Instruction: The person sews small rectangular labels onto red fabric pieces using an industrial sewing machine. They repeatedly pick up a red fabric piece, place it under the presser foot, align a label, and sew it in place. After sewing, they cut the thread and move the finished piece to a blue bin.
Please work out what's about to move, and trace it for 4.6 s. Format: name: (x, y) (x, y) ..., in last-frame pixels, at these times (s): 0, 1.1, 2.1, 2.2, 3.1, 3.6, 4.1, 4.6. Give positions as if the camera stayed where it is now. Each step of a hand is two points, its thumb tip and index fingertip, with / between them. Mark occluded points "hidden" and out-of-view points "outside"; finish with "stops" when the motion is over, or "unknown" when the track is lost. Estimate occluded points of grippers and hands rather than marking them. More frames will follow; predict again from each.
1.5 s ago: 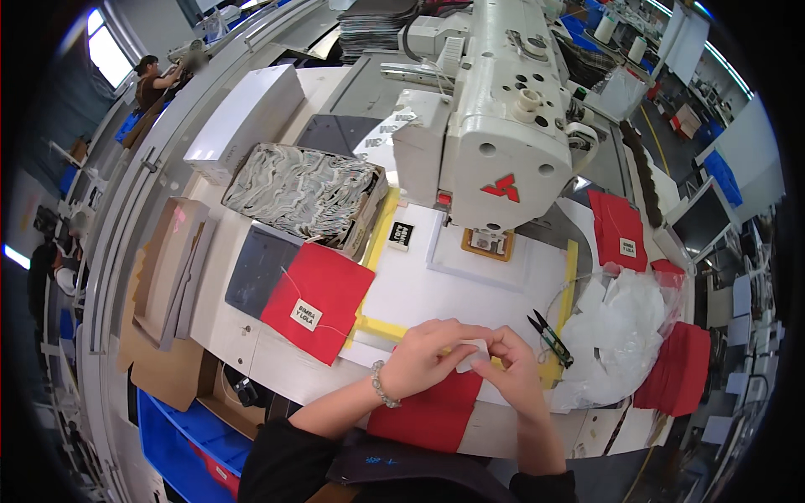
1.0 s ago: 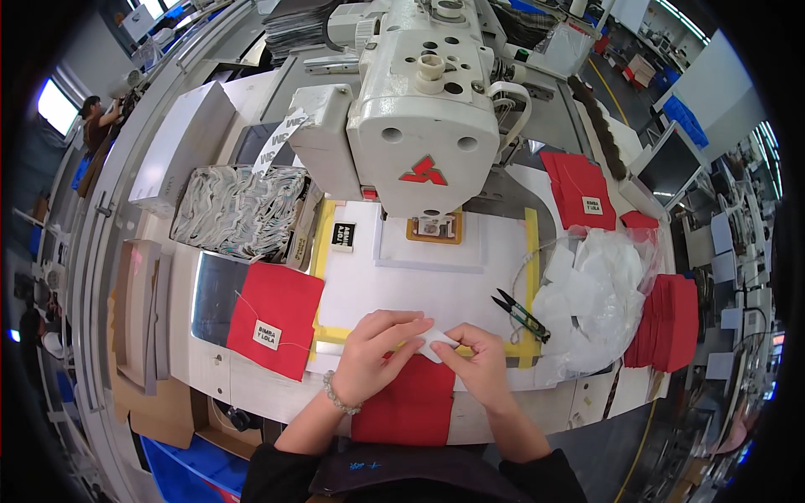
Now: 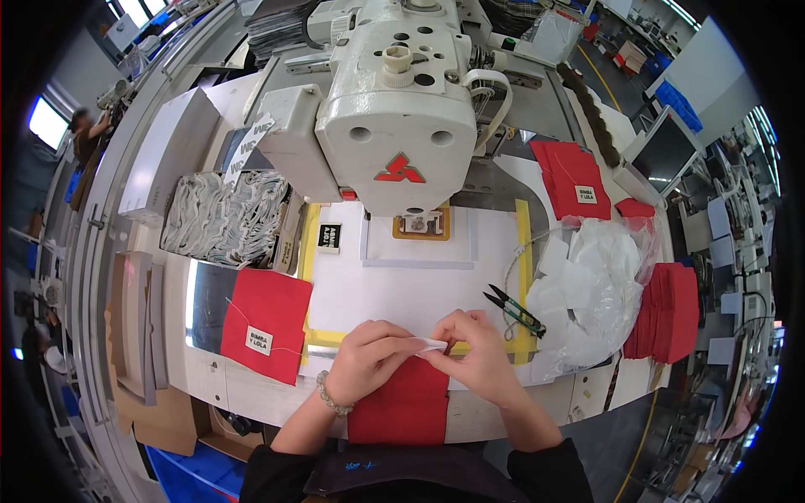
small white backing patch: (428, 346) (414, 345) (416, 306) (416, 299) (419, 231) (420, 229) stops
left hand: (409, 352)/(419, 346) (401, 341)/(406, 326) (405, 311)/(405, 302) (406, 306)/(406, 297) (410, 294)/(399, 239) (445, 285)/(435, 233) (428, 285)/(435, 246) (412, 375)/(415, 368)
right hand: (426, 357)/(432, 344) (434, 349)/(430, 345) (429, 318)/(430, 303) (428, 312)/(428, 299) (438, 275)/(438, 241) (437, 275)/(439, 249) (446, 330)/(431, 306) (467, 336)/(463, 330)

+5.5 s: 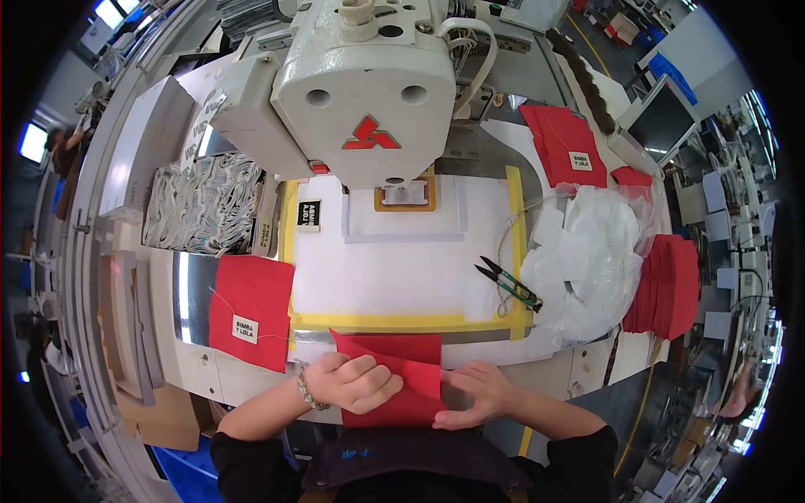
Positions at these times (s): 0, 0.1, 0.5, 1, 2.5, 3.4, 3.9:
red fabric piece: (390, 376) (402, 350) (497, 215) (494, 210) (402, 210) stops
left hand: (384, 372)/(399, 374) (405, 351)/(418, 354) (450, 256)/(464, 239) (449, 256)/(462, 240) (356, 251)/(351, 237) (352, 251)/(349, 237) (350, 254)/(353, 243)
right hand: (443, 408)/(426, 409) (442, 387)/(421, 378) (518, 242)/(526, 202) (523, 251)/(529, 205) (464, 237)/(446, 228) (478, 245)/(459, 237) (473, 253)/(449, 233)

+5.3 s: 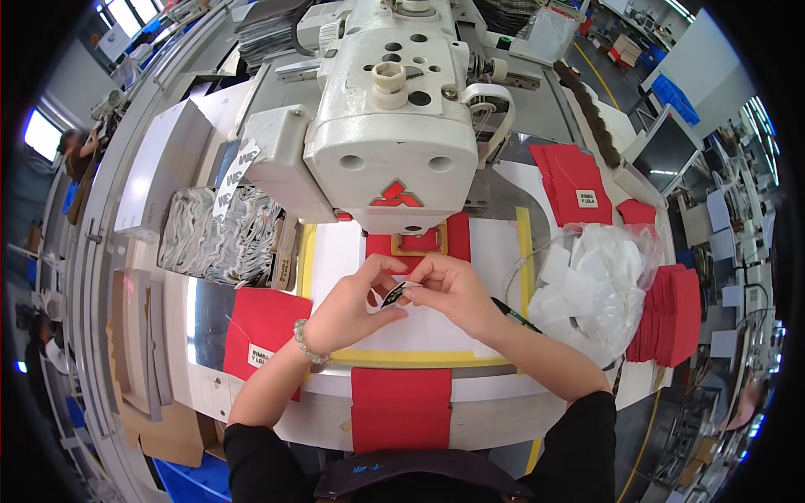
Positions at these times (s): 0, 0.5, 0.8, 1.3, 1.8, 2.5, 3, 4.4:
black and white brand label: (395, 294) (414, 262) (421, 249) (414, 243) stops
left hand: (404, 314)/(400, 269) (399, 267)/(406, 255) (408, 262)/(416, 245) (407, 279)/(413, 258) (415, 288)/(419, 253) (419, 302)/(414, 258) (423, 299)/(413, 253) (393, 274)/(385, 231)
right hand: (406, 291)/(410, 287) (432, 268)/(429, 259) (435, 256)/(426, 247) (433, 255)/(425, 248) (432, 253)/(426, 246) (442, 292)/(429, 257) (435, 288)/(427, 252) (439, 270)/(418, 248)

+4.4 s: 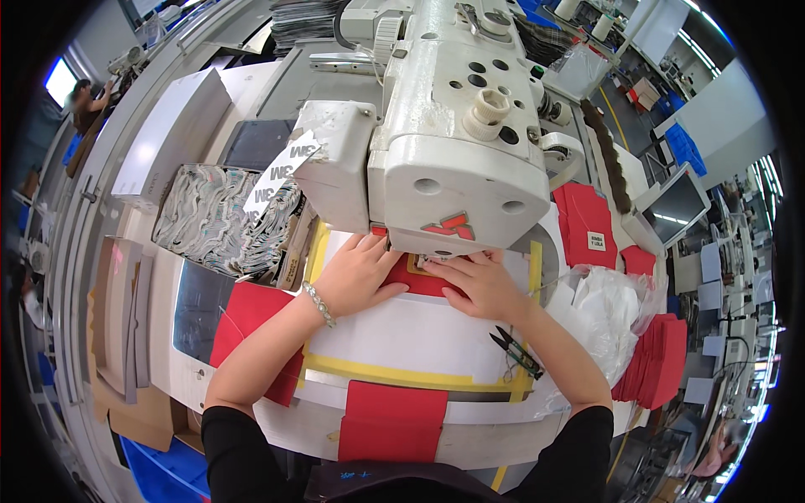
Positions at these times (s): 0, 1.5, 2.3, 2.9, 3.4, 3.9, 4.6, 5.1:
left hand: (401, 289)/(399, 244) (398, 287)/(401, 250) (380, 258)/(381, 249) (375, 272)/(376, 264) (382, 274)/(393, 261) (394, 277)/(409, 268) (397, 274)/(401, 265) (405, 277)/(417, 267)
right hand: (447, 291)/(430, 267) (453, 289)/(432, 271) (452, 271)/(431, 251) (452, 287)/(442, 266) (439, 298)/(431, 283) (447, 291)/(438, 280) (449, 292)/(439, 282) (462, 288)/(456, 281)

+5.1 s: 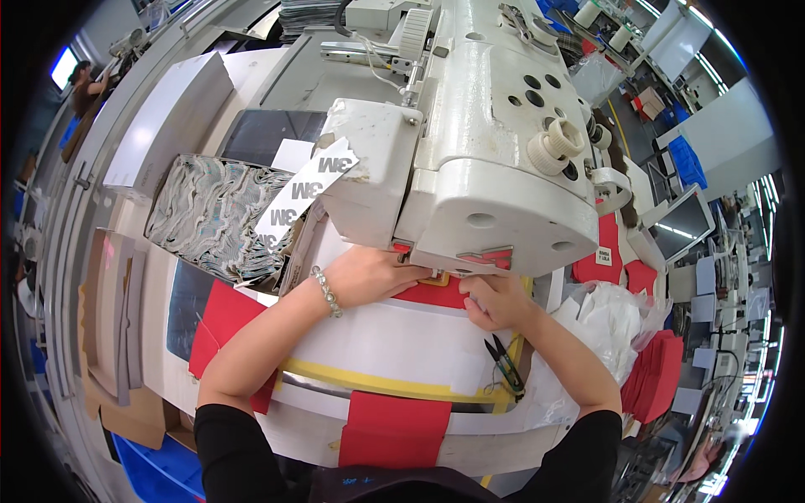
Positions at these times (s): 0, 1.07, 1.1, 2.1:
left hand: (412, 285)/(425, 275) (401, 284)/(405, 272) (401, 284)/(405, 273) (393, 281)/(411, 272)
right hand: (470, 298)/(465, 291) (460, 298)/(449, 283) (460, 298)/(449, 283) (452, 298)/(444, 289)

